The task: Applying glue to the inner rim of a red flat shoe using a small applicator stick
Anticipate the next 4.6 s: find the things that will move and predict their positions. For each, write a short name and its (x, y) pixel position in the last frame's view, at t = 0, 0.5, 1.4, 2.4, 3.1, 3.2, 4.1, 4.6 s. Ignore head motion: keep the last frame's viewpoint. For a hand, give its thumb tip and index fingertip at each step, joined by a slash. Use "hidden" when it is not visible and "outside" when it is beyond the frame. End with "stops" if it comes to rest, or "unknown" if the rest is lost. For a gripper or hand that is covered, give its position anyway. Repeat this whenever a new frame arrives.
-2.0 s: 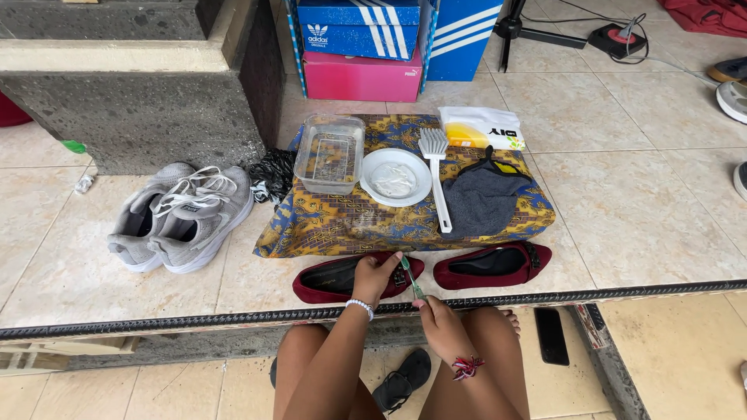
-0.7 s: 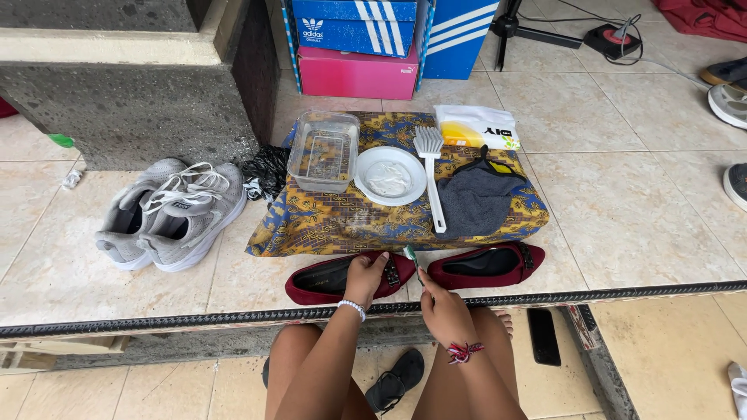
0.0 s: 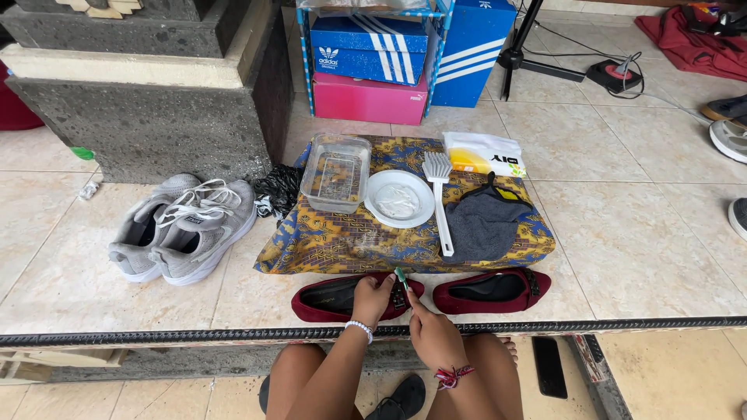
green and white toothbrush: (405, 285) (407, 297) (408, 299) (409, 287) (356, 189) (354, 190) (347, 195) (411, 298)
right hand: (414, 317)/(409, 290) (415, 329)/(412, 299) (412, 337)/(410, 301) (417, 319)/(414, 283) (378, 214)/(364, 186) (377, 214)/(370, 194) (375, 211)/(359, 199) (431, 331)/(425, 301)

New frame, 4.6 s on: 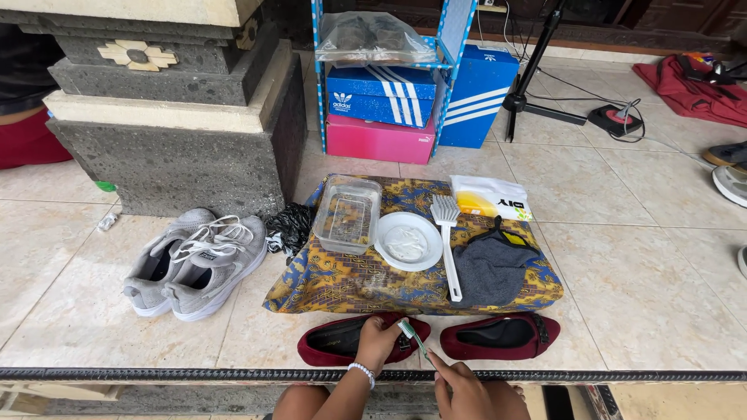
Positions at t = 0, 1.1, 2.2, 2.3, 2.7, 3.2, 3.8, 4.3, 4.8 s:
green and white toothbrush: (417, 341) (423, 361) (418, 344) (421, 355) (412, 331) (407, 322) (405, 321) (421, 337) (419, 355)
right hand: (437, 376)/(431, 344) (431, 389)/(427, 357) (422, 357)/(428, 380) (429, 371)/(437, 393) (415, 346)/(418, 365) (417, 346)/(409, 314) (414, 346)/(407, 315) (429, 364)/(421, 331) (426, 385)/(421, 349)

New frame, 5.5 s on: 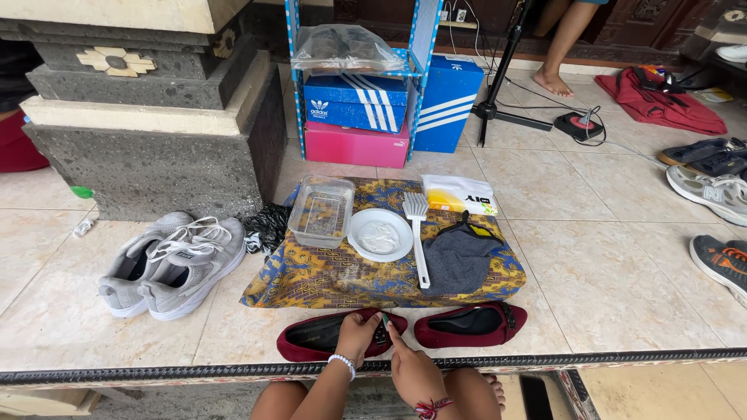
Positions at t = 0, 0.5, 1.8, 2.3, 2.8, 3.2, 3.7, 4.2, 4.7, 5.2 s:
green and white toothbrush: (389, 327) (394, 345) (391, 336) (394, 341) (392, 328) (386, 327) (380, 310) (385, 323) (394, 343) (384, 317)
right hand: (393, 352)/(389, 320) (400, 375)/(397, 338) (394, 365)/(391, 331) (402, 375)/(396, 337) (396, 357)/(393, 323) (391, 361)/(388, 323) (387, 336)/(382, 305) (392, 351)/(386, 319) (401, 376)/(396, 338) (390, 351)/(386, 315)

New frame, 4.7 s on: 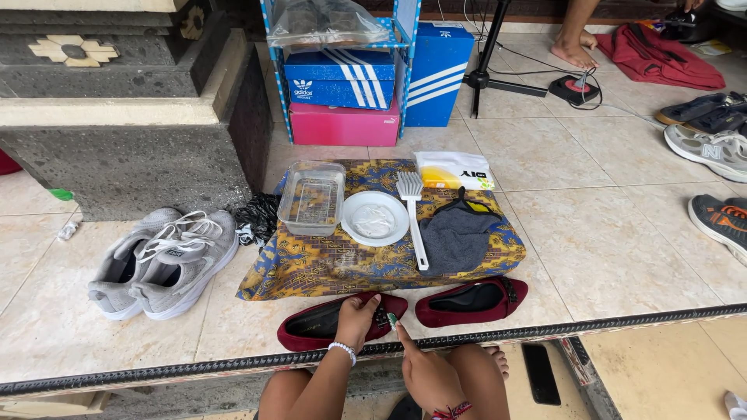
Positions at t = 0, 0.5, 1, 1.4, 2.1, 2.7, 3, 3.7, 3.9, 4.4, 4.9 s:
green and white toothbrush: (396, 325) (384, 300) (384, 298) (395, 325) (395, 327) (393, 322) (385, 302) (379, 298) (383, 302) (378, 293) (384, 308)
right hand: (405, 357)/(398, 320) (392, 334)/(386, 298) (392, 327)/(384, 295) (402, 355)/(398, 320) (402, 358)/(400, 322) (404, 356)/(398, 319) (395, 332)/(386, 301) (390, 324)/(382, 294) (391, 329)/(384, 297) (388, 319)/(378, 288) (391, 341)/(386, 307)

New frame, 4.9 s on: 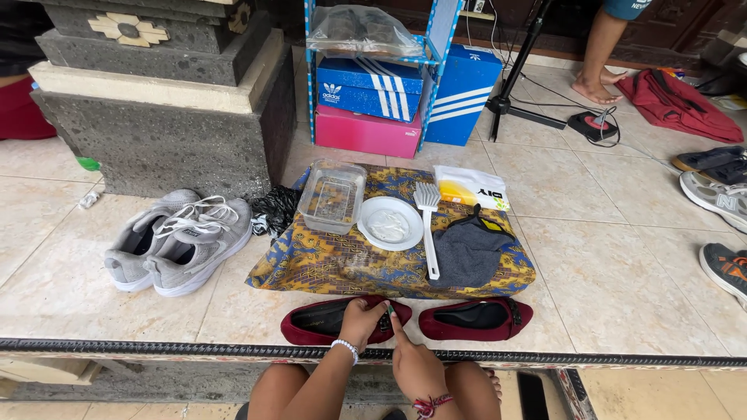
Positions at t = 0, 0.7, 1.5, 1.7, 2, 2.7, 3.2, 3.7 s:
green and white toothbrush: (391, 313) (412, 306) (391, 298) (394, 326) (390, 302) (390, 305) (396, 327) (394, 321)
right hand: (395, 347)/(393, 312) (415, 335)/(413, 304) (393, 329)/(393, 297) (397, 361)/(396, 323) (394, 328)/(393, 298) (392, 332)/(392, 302) (396, 362)/(397, 325) (396, 357)/(396, 320)

